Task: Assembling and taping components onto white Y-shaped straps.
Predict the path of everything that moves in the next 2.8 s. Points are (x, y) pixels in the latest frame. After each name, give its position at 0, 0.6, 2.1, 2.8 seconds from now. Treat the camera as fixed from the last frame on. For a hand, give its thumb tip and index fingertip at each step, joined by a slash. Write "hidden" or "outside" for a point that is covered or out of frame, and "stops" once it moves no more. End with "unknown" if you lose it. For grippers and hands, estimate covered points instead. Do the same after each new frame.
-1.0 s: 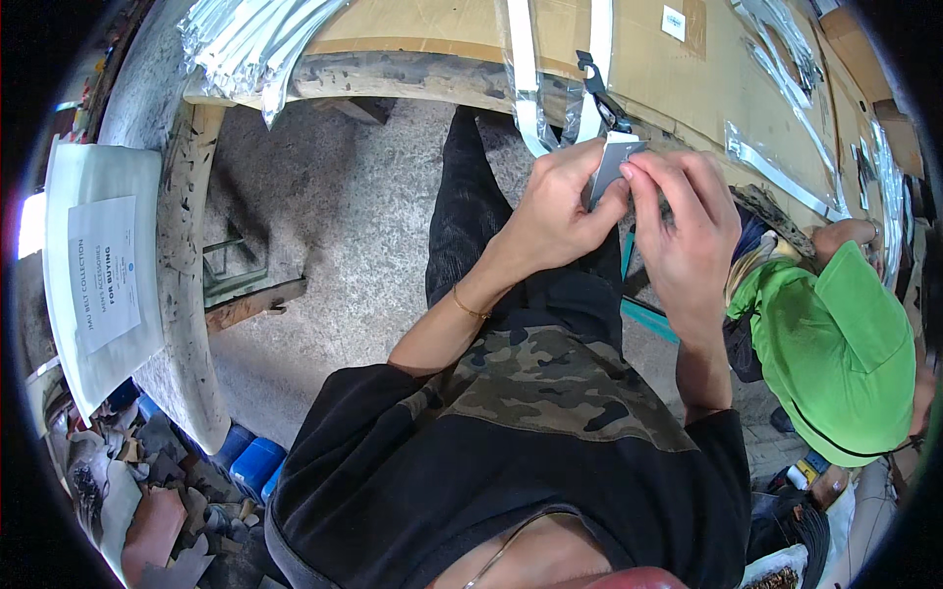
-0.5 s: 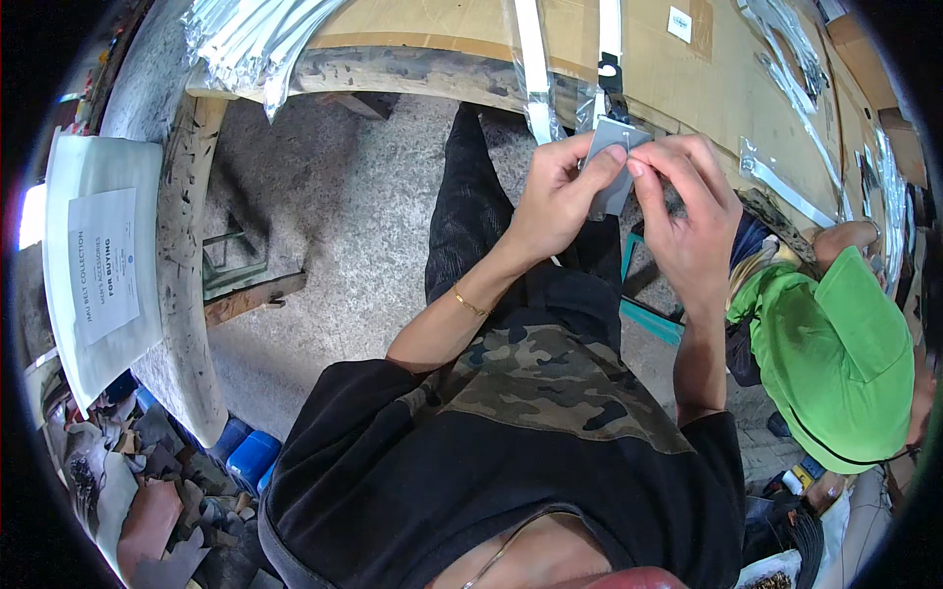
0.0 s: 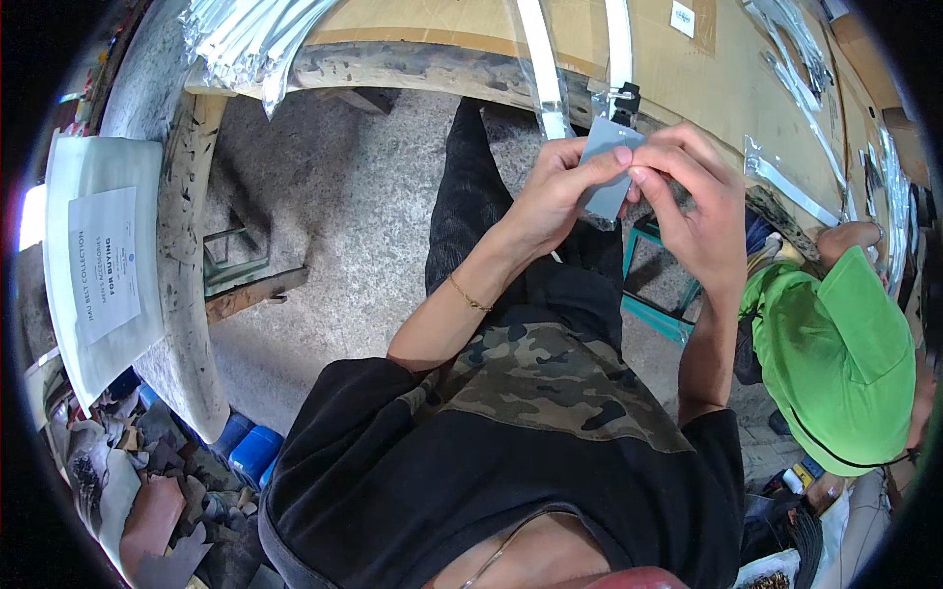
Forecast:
left hand: (620, 149)/(639, 173) (619, 152)/(635, 170) (631, 182)/(632, 188) (637, 194)/(637, 196)
right hand: (640, 171)/(636, 159) (655, 167)/(660, 151) (658, 180)/(668, 173) (662, 192)/(667, 179)

